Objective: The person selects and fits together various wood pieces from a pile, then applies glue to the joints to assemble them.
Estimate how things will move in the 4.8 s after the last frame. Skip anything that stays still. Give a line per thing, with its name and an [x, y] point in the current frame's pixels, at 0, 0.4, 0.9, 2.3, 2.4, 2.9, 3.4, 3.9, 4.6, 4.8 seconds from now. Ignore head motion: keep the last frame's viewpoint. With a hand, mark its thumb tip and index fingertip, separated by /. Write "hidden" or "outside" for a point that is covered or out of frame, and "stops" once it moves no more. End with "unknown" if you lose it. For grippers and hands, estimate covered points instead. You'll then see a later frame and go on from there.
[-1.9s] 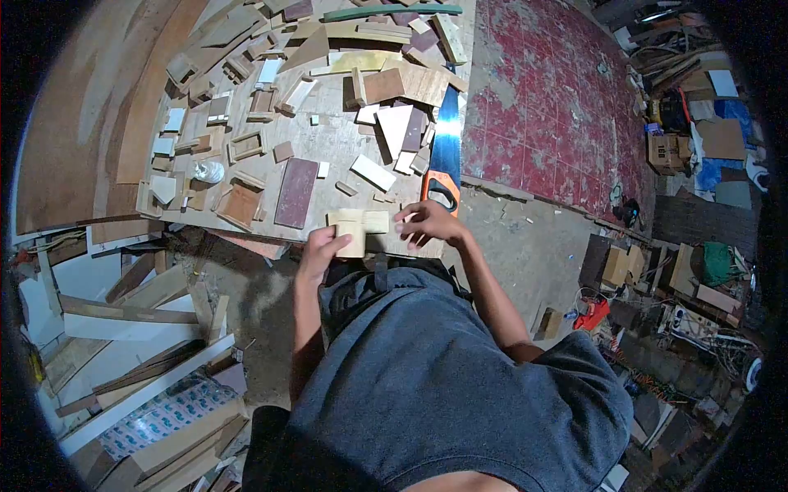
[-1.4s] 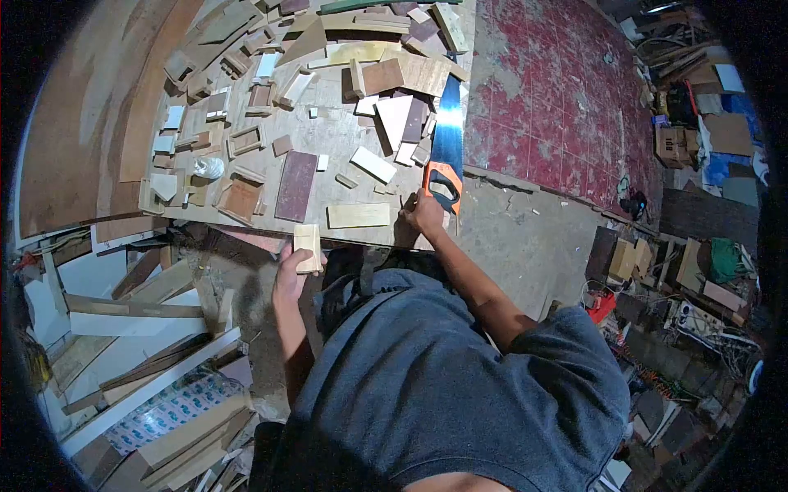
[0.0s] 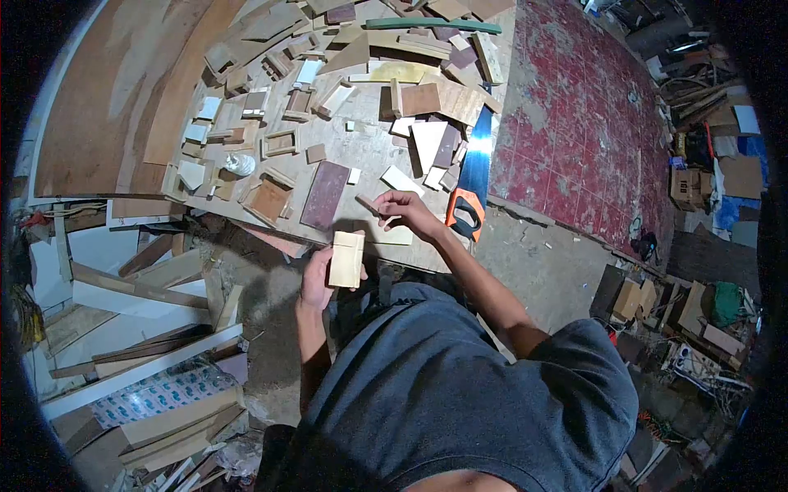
pale rectangular wooden block: [346, 260] [362, 252] [362, 253] [364, 267] [366, 269] [378, 275] [391, 278] [404, 285] [392, 265] [381, 257]
small brown plywood piece: [367, 204] [373, 215] [372, 220] [386, 244] [385, 250] [395, 258] [410, 267] [427, 279] [420, 271] [413, 266]
left hand: [329, 245]/[358, 234] [344, 235]/[377, 239] [339, 233]/[379, 237] [339, 241]/[382, 255] [344, 240]/[384, 256] [355, 242]/[395, 262] [370, 244]/[409, 267] [383, 250]/[421, 271] [371, 230]/[416, 252] [362, 226]/[409, 244]
right hand: [384, 208]/[377, 207] [395, 220]/[385, 213] [394, 223]/[381, 216] [420, 242]/[400, 211] [417, 246]/[398, 211] [428, 255]/[409, 214] [439, 266]/[403, 222] [449, 283]/[415, 222] [443, 279]/[419, 217] [433, 269]/[412, 215]

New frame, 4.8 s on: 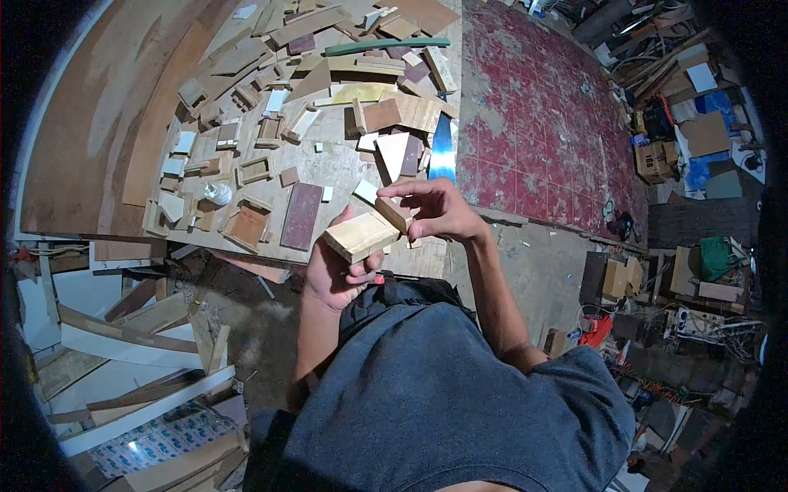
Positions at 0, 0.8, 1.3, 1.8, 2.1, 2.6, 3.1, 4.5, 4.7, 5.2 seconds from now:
pale rectangular wooden block: [362, 236] [356, 245] [348, 239] [351, 223] [347, 220] hidden hidden [316, 228] [316, 228] hidden
small brown plywood piece: [392, 215] [389, 212] [421, 215] [405, 212] [383, 218] [273, 226] [195, 267] [198, 284] [231, 264] [316, 244]
white glue-coated applicator stick: hidden hidden hidden hidden hidden hidden hidden [217, 205] [244, 214] [344, 215]
left hand: [341, 210]/[386, 219] [340, 222]/[374, 232] [347, 234]/[351, 226] [353, 211]/[349, 214] [344, 217]/[333, 216] [262, 231]/[275, 226] [191, 271]/[200, 262] [190, 288]/[196, 270] [218, 268]/[228, 246] [297, 242]/[326, 213]
right hand: [411, 236]/[385, 193] [402, 225]/[383, 194] [440, 217]/[416, 209] [421, 219]/[404, 205] [394, 226]/[384, 209] [282, 241]/[269, 214] [199, 201]/[199, 191] [235, 190]/[235, 190] [272, 205]/[264, 193] [391, 211]/[387, 196]

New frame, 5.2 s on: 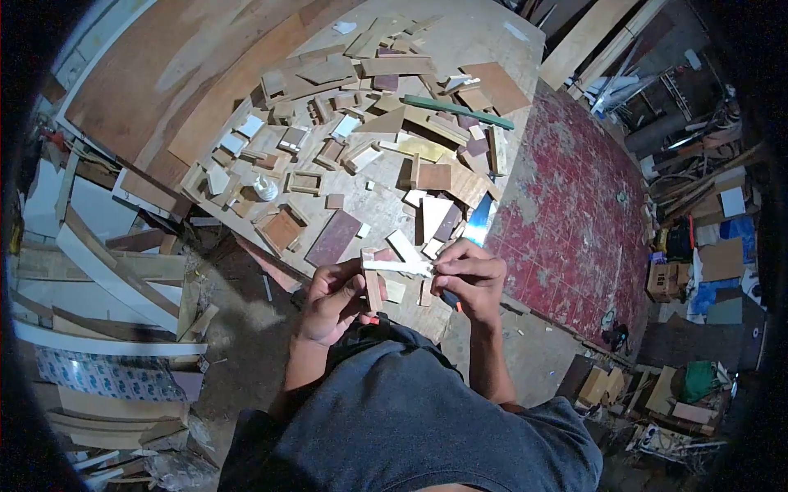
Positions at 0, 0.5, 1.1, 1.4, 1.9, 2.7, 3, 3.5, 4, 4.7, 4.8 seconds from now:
small brown plywood piece: [372, 282] [382, 289] [386, 291] [395, 299] [399, 308] [403, 299] [403, 303] [395, 316] [354, 307] [292, 292] [290, 290]
white glue-coated applicator stick: [399, 266] [413, 260] [411, 259] [412, 273] [416, 280] [437, 284] [439, 289] [432, 294] [392, 288] [330, 258] [319, 267]
left hand: [361, 275]/[386, 259] [375, 284]/[393, 254] [379, 281]/[398, 273] [389, 286]/[410, 277] [392, 299]/[416, 276] [398, 298]/[417, 269] [400, 302]/[418, 275] [388, 311]/[410, 288] [342, 302]/[371, 283] [277, 287]/[307, 267] [272, 286]/[300, 264]
right hand: [436, 276]/[438, 263] [449, 262]/[447, 249] [451, 272]/[456, 260] [450, 289]/[457, 280] [457, 291]/[462, 282] [471, 291]/[475, 282] [472, 300]/[480, 293] [470, 311]/[479, 308] [428, 306]/[433, 300] [369, 272]/[370, 264] [358, 277]/[356, 271]

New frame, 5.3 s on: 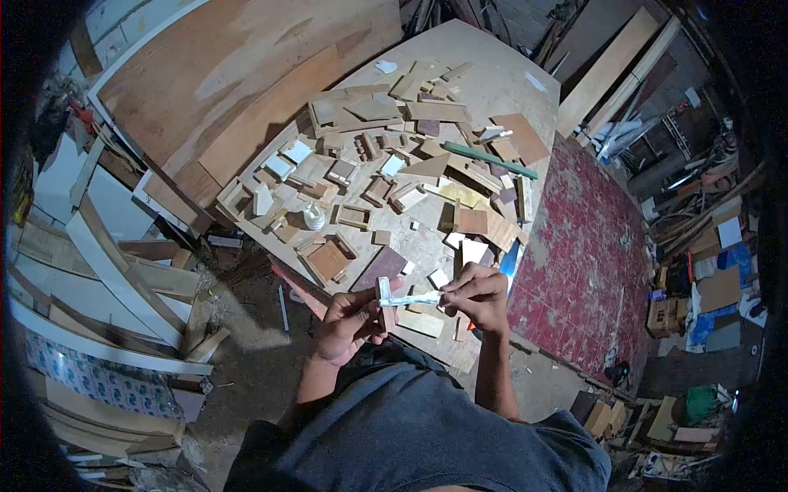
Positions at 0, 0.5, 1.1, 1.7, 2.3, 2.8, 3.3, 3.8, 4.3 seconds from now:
small brown plywood piece: [387, 304] [340, 288] [288, 309] [288, 314] [291, 311] [319, 293] [390, 285] [445, 283] [475, 269]
white glue-coated applicator stick: [411, 299] [385, 257] [312, 204] [311, 205] [313, 207] [336, 206] [419, 250] [475, 280] [497, 269]
left hand: [377, 303]/[395, 283] [331, 286]/[348, 273] [279, 307]/[288, 296] [282, 310]/[288, 301] [284, 311]/[292, 300] [311, 292]/[319, 278] [379, 279]/[397, 264] [437, 275]/[449, 265] [471, 261]/[477, 252]
right hand: [446, 296]/[447, 290] [413, 260]/[412, 251] [318, 202]/[319, 201] [311, 205]/[318, 204] [317, 201]/[320, 202] [363, 203]/[360, 204] [457, 255]/[458, 243] [505, 280]/[510, 270] [524, 268]/[528, 259]

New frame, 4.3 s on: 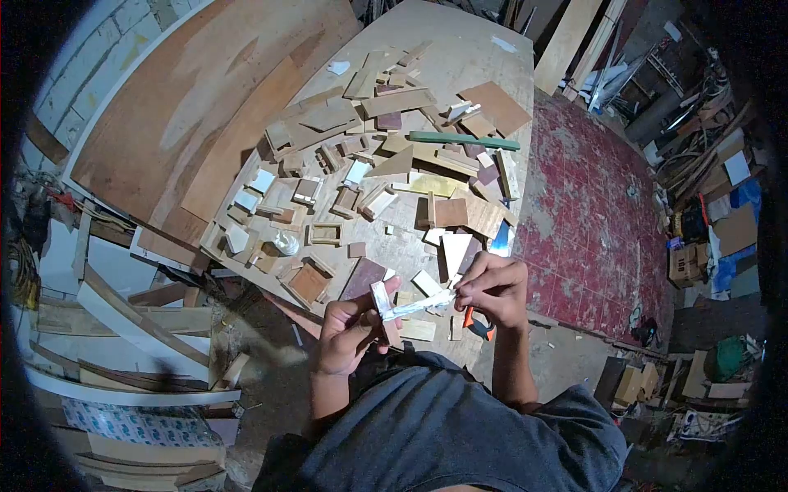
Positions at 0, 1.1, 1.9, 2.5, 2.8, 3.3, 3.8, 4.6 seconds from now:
small brown plywood piece: [387, 314] [392, 366] [366, 352] [376, 362] [383, 373] [357, 366] [286, 316] [252, 344]
white glue-coated applicator stick: [421, 305] [412, 327] [389, 327] [405, 350] [406, 337] [392, 350] [328, 316] [274, 238]
left hand: [374, 310]/[393, 290] [377, 364]/[399, 335] [355, 353]/[372, 315] [366, 365]/[382, 332] [370, 375]/[387, 338] [345, 370]/[364, 332] [273, 320]/[291, 293] [243, 342]/[250, 331]
right hand: [458, 297]/[459, 288] [458, 326]/[460, 319] [433, 331]/[437, 326] [447, 341]/[451, 338] [448, 341]/[452, 336] [429, 345]/[432, 339] [360, 318]/[359, 311] [280, 239]/[283, 237]

